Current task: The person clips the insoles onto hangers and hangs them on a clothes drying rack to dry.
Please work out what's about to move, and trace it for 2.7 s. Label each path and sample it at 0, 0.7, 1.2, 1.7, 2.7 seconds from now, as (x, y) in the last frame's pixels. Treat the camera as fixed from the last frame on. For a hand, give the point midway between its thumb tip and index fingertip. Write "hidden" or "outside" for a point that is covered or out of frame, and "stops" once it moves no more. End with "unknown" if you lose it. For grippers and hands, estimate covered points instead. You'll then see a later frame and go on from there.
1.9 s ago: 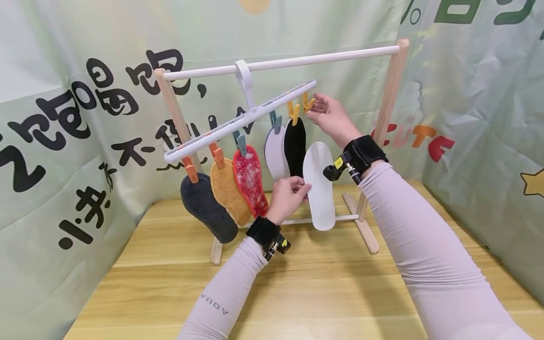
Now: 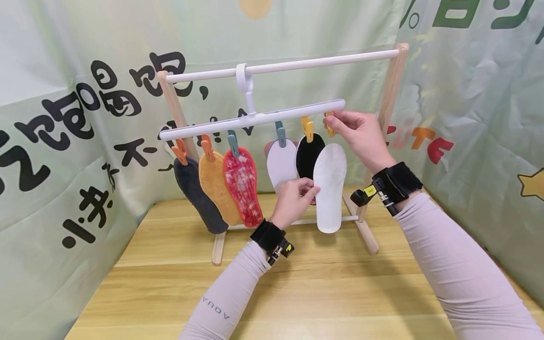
white insole: (330, 188) (331, 182) (331, 181) (330, 180) (329, 174)

